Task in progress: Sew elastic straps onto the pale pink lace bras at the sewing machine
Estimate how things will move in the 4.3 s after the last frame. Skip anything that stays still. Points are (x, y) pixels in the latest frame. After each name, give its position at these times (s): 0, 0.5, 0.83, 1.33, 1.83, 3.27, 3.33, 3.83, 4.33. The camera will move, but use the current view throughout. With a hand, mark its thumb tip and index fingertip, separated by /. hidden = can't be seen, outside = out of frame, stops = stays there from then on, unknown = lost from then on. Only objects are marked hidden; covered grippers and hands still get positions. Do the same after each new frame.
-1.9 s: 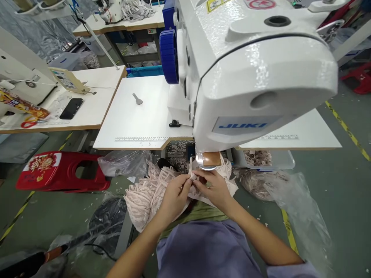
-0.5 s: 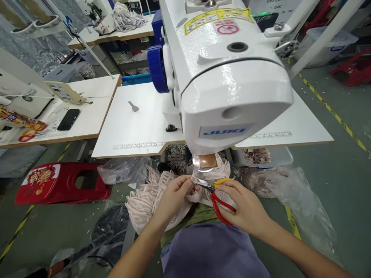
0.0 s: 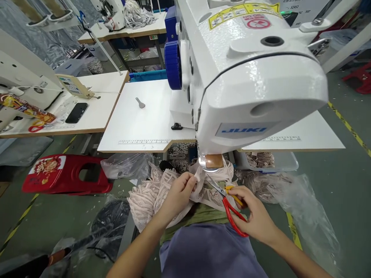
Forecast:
red and yellow scissors: (228, 201) (216, 195) (237, 194) (270, 125) stops
pale pink lace bra: (210, 189) (211, 185) (210, 189) (216, 181) (233, 182) (221, 171) (221, 169) (223, 168) (224, 167)
left hand: (197, 175)/(195, 187) (198, 177)/(198, 187) (193, 176)/(196, 178) (186, 173)/(191, 175) (228, 181)/(223, 195) (209, 165)/(205, 162) (209, 166)/(205, 163) (209, 166)/(206, 164) (214, 169)/(215, 168)
right hand: (232, 206)/(225, 194) (222, 199)/(214, 189) (243, 195)/(234, 186) (259, 139)/(250, 139) (236, 176)/(225, 169) (213, 141)/(210, 140) (213, 141)/(211, 140) (216, 140)/(215, 142) (219, 140)/(220, 142)

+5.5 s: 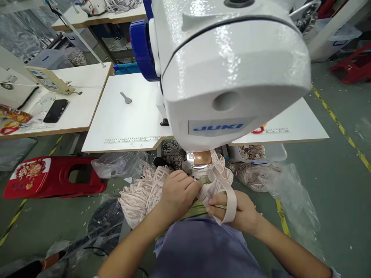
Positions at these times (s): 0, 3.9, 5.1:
pale pink lace bra: (213, 181) (218, 188) (206, 205)
pale pink elastic strap: hidden (237, 96) (212, 180)
left hand: (198, 183)/(198, 188) (215, 179)/(214, 180) (208, 188)/(202, 194)
right hand: (207, 211)/(205, 211) (235, 95)/(237, 96) (210, 189)/(200, 190)

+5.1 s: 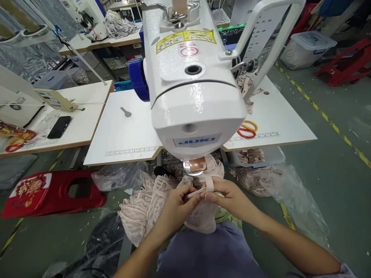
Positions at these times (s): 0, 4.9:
pale pink lace bra: (203, 210) (214, 181)
left hand: (204, 194)/(200, 200) (204, 176)/(204, 161)

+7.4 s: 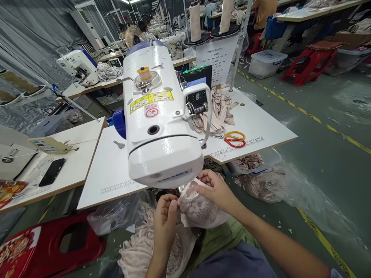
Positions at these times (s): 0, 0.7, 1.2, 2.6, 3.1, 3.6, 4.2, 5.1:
pale pink lace bra: (200, 207) (201, 226) (199, 206) hidden (217, 196) (210, 194) (191, 215) (194, 208)
pale pink elastic strap: (179, 202) (132, 212) (121, 218) hidden hidden (193, 212) (183, 212) (186, 216)
left hand: (175, 198)/(178, 201) (106, 196)/(102, 208) (96, 198)/(95, 213) unknown
right hand: (196, 187)/(198, 180) (220, 215)/(225, 223) (233, 190)/(235, 187) unknown

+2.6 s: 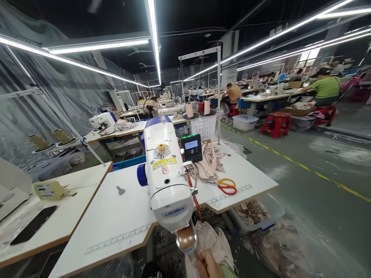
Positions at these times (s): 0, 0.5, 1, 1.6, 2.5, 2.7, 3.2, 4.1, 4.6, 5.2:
pale pink lace bra: hidden (214, 249) (207, 248) (189, 276) (192, 267) (188, 266) (195, 266) (194, 261) (189, 263) (173, 251)
pale pink elastic strap: hidden hidden (191, 272) (180, 272) outside (180, 275) (187, 274) (184, 263) (206, 265) (164, 253)

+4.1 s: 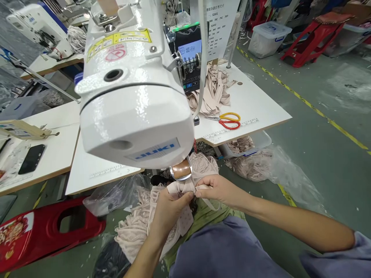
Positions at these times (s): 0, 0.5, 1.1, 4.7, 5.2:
pale pink lace bra: (188, 185) (183, 190) (167, 180) (177, 181) (212, 195)
pale pink elastic strap: (179, 188) (202, 193) (157, 182) (160, 187) (206, 181)
left hand: (196, 191)/(194, 196) (148, 213)/(166, 182) (183, 193)/(184, 176) (186, 185)/(168, 168) (203, 220)/(199, 198)
right hand: (194, 194)/(195, 195) (195, 187)/(193, 186) (188, 169)/(195, 166) (185, 144)/(183, 139) (208, 187)/(207, 193)

